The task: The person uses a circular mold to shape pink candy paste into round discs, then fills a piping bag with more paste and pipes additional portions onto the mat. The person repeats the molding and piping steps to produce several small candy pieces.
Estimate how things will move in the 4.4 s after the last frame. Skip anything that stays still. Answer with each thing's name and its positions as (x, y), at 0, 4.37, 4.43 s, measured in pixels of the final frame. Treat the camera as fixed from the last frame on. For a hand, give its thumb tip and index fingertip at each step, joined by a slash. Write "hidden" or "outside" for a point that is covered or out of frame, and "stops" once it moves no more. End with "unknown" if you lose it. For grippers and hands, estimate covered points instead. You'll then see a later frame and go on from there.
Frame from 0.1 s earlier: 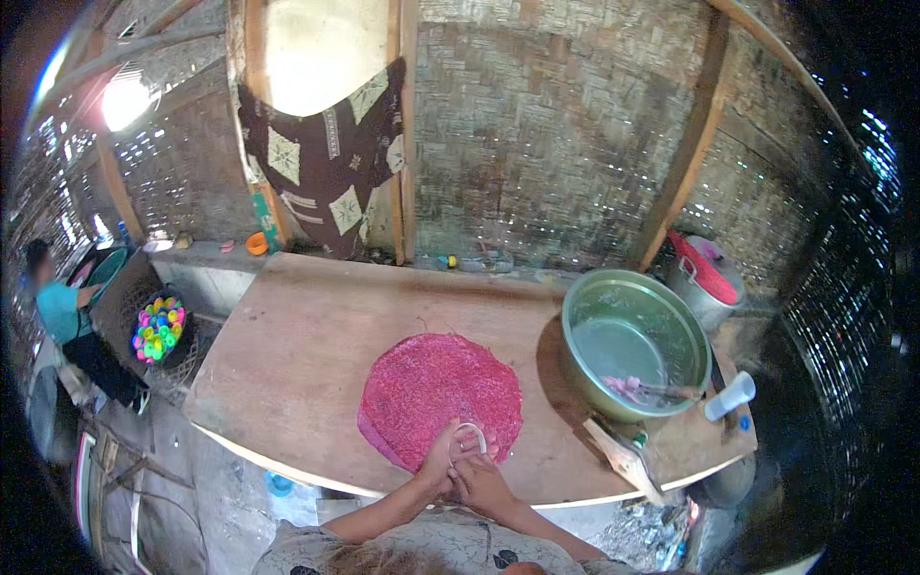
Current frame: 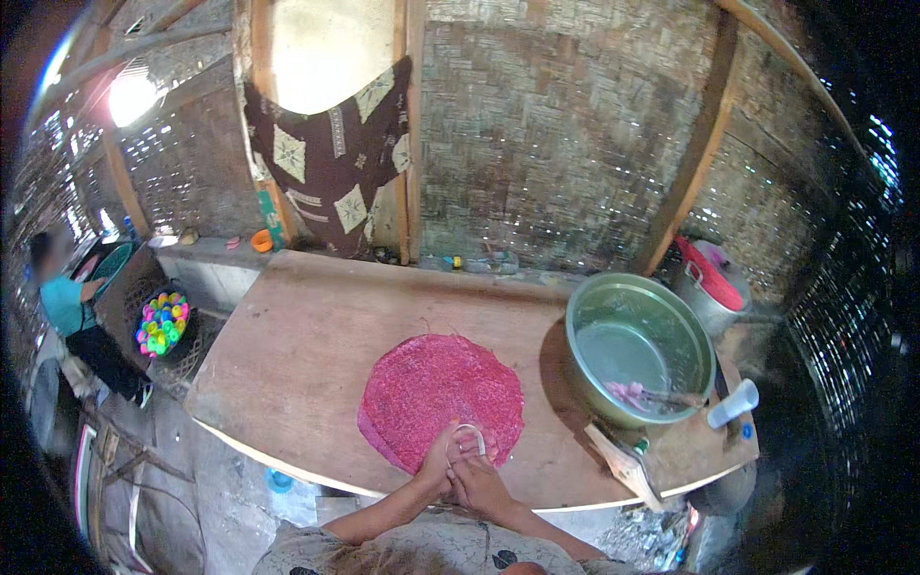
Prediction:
white ring mold: (467, 441) (396, 406) (396, 405)
left hand: (449, 420)/(479, 432) (392, 426)/(389, 388) (392, 426)/(389, 389)
right hand: (450, 477)/(450, 445) (401, 426)/(401, 386) (401, 427)/(401, 388)

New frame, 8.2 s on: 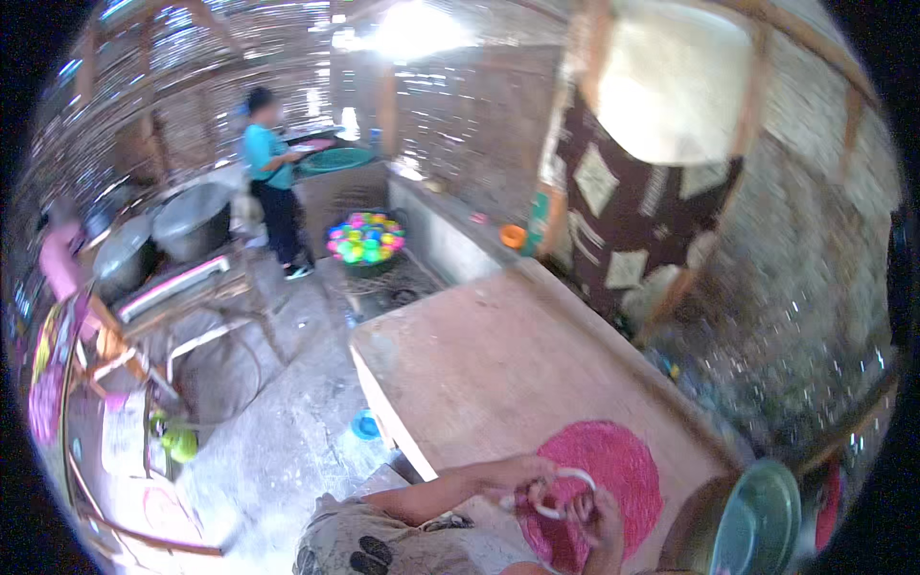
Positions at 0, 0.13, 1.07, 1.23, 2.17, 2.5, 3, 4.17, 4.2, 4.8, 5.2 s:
white ring mold: (565, 493) (557, 506) (609, 556) (623, 550) (638, 534) outside outside (654, 515) (651, 513) (640, 500) (645, 509)
left hand: (543, 464)/(548, 475) (544, 486)/(548, 506) (593, 561)/(601, 562) (602, 547)/(608, 548) (622, 515)/(617, 524) (563, 569)/(573, 569) outside (624, 514)/(665, 484) (620, 517)/(662, 478) (643, 468)/(656, 470) (658, 479)/(671, 475)
right hand: (596, 484)/(580, 496) (604, 487)/(588, 510) (639, 541)/(624, 554) (651, 517)/(629, 537) (678, 528)/(651, 547) outside outside (641, 550)/(645, 544) (637, 548)/(642, 543) (614, 533)/(630, 515) (632, 546)/(634, 530)

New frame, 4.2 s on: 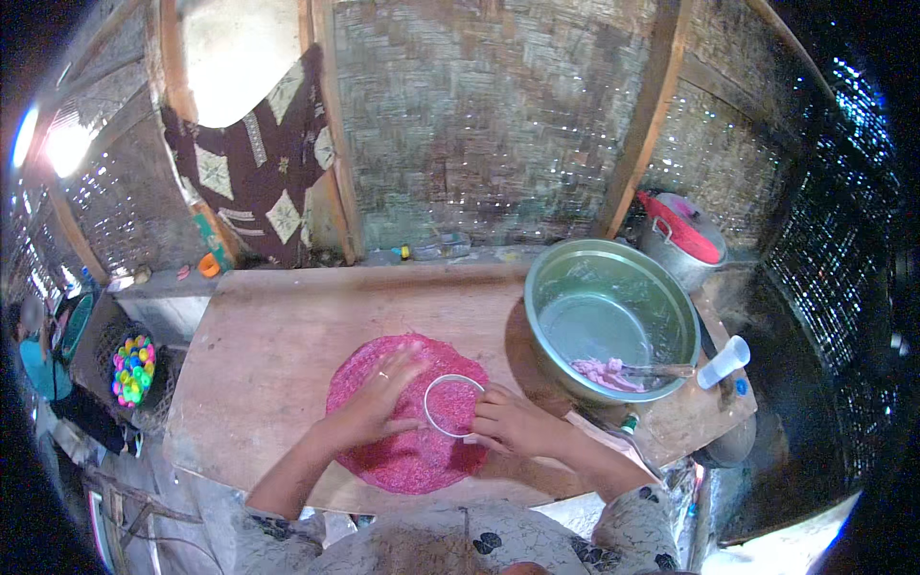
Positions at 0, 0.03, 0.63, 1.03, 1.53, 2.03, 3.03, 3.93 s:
white ring mold: (456, 405) (453, 406) (430, 402) (438, 409) (464, 482) (462, 463) (456, 483) (432, 402)
left hand: (424, 428)/(431, 376) (423, 432)/(423, 373) (399, 378)/(426, 363) (400, 386)/(425, 365) (407, 537)/(426, 509) (401, 479)/(434, 477) (430, 528)/(420, 513) (416, 451)/(392, 375)
right hand: (478, 443)/(479, 434) (475, 443)/(476, 434) (438, 447)/(432, 423) (466, 446)/(445, 436) (512, 521)/(507, 507) (521, 500)/(517, 494) (523, 507)/(497, 499) (463, 445)/(442, 433)

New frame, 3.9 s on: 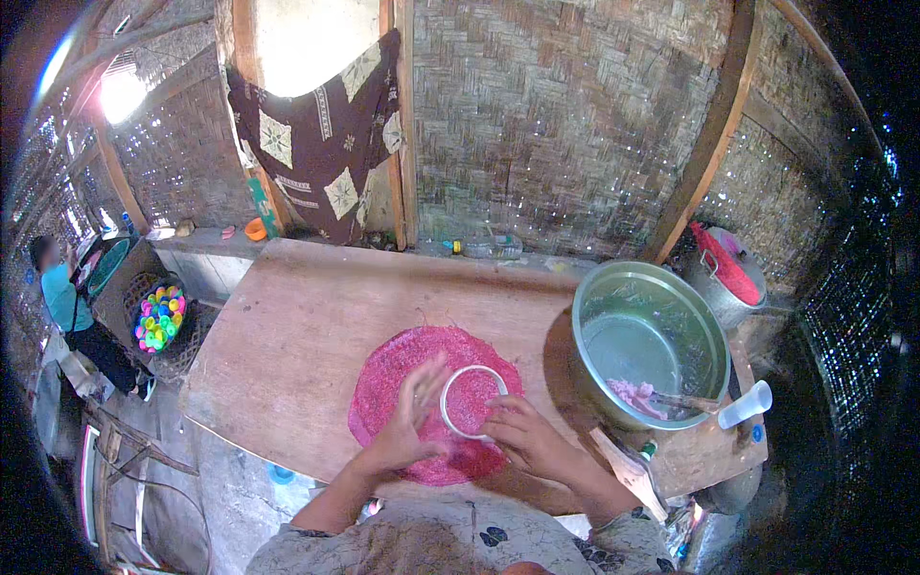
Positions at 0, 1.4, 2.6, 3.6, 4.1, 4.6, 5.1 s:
white ring mold: (474, 401) (465, 405) (442, 397) (431, 403) (440, 398) (458, 406) (411, 396)
left hand: (453, 446)/(444, 367) (430, 381)/(474, 369) (406, 361)/(446, 372) (393, 370)/(431, 378) (403, 367)/(440, 369) (422, 376)/(457, 369) (403, 376)/(420, 369)
right hand: (494, 449)/(478, 433) (438, 435)/(472, 364) (520, 398)/(505, 379) (450, 419)/(457, 411) (455, 414)/(461, 407) (479, 404)/(486, 403) (520, 407)/(530, 404)

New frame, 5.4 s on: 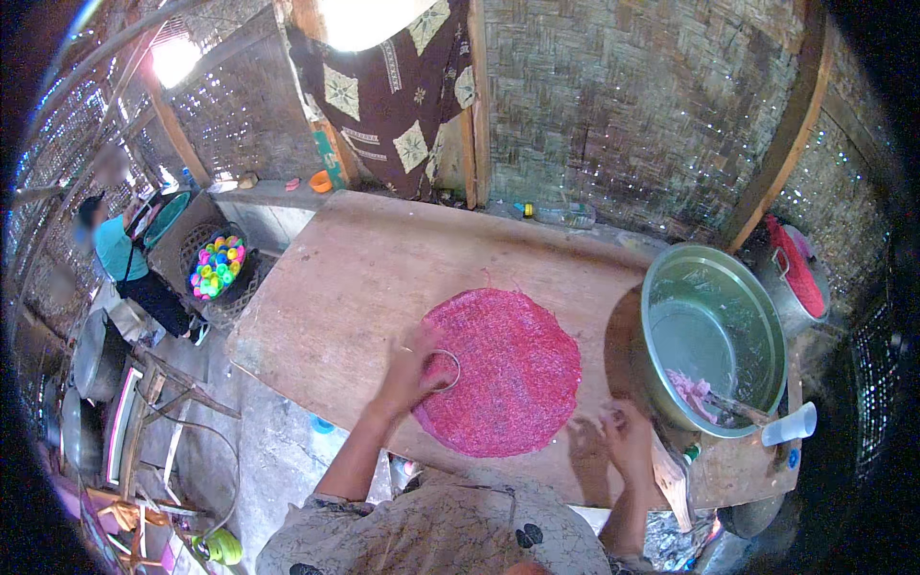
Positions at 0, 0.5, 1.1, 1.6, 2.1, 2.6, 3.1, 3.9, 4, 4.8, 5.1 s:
light wooden press handle with white plunger: (670, 482) (667, 468) (513, 446) (489, 458) (532, 478) (753, 373) (570, 275) (585, 339) (609, 359) (617, 389) (615, 335)
dark wooden press handle with green cylinder: (687, 459) (689, 458) (487, 441) (443, 440) (549, 324) (455, 272) (440, 200) (599, 267) (632, 298) (660, 315) (657, 228)
wooden-handled spatula: (739, 408) (739, 408) (739, 408) (739, 408) (739, 408) (739, 408) (739, 408) (718, 384) (709, 383) (676, 381) (745, 382)
left hand: (443, 373)/(433, 330) (442, 391)/(415, 343) (493, 469)/(516, 420) (535, 461)/(528, 465) (535, 402)/(536, 398) (484, 303)/(487, 286) (462, 227)/(477, 213) (587, 305)/(589, 294) (619, 325)/(621, 319) (660, 337)/(661, 325) (661, 294)/(657, 277)
right hand: (607, 415)/(612, 411) (657, 499)/(696, 467) (542, 491)/(538, 467) (546, 440)/(560, 446) (510, 448)/(475, 391) (808, 292)/(818, 290) (684, 350)/(694, 336) (732, 391)/(732, 391) (723, 390)/(725, 389) (690, 390)/(691, 385) (756, 403)/(759, 391)

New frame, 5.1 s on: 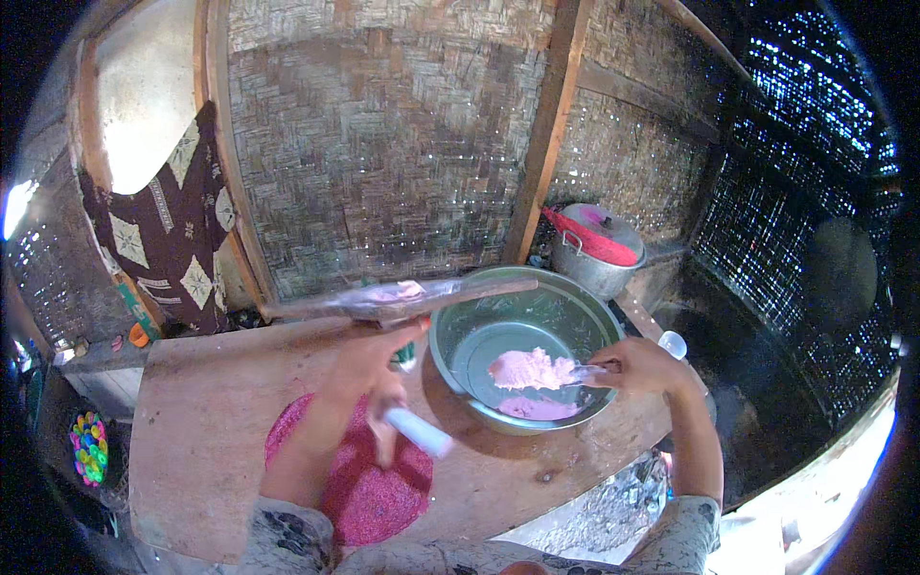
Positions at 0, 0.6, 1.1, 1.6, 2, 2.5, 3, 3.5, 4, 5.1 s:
light wooden press handle with white plunger: (388, 414) (228, 349) (212, 411) (207, 412) (216, 435) (237, 418) (241, 417) (281, 415) (377, 472) (320, 479)
dark wooden press handle with green cylinder: (402, 300) (348, 401) (300, 389) (299, 391) (269, 374) (307, 365) (306, 373) (257, 343) (266, 352) (317, 502)
wooden-handled spatula: (572, 374) (459, 361) (364, 392) (350, 377) (370, 391) (362, 383) (383, 387) (545, 391) (562, 387) (562, 387)
left hand: (439, 349)/(433, 334) (354, 373)/(341, 351) (310, 377)/(297, 352) (283, 363)/(279, 346) (293, 366)/(284, 348) (326, 361)/(295, 333) (330, 364)/(302, 343) (272, 363)/(260, 338) (268, 370)/(280, 373) (358, 526)/(360, 506)
right hand: (592, 385)/(593, 371) (489, 379)/(490, 364) (421, 410)/(396, 384) (399, 390)/(371, 365) (424, 404)/(403, 377) (396, 421)/(384, 391) (406, 415)/(394, 388) (543, 391)/(547, 376) (383, 413)/(324, 448) (334, 512)/(304, 443)

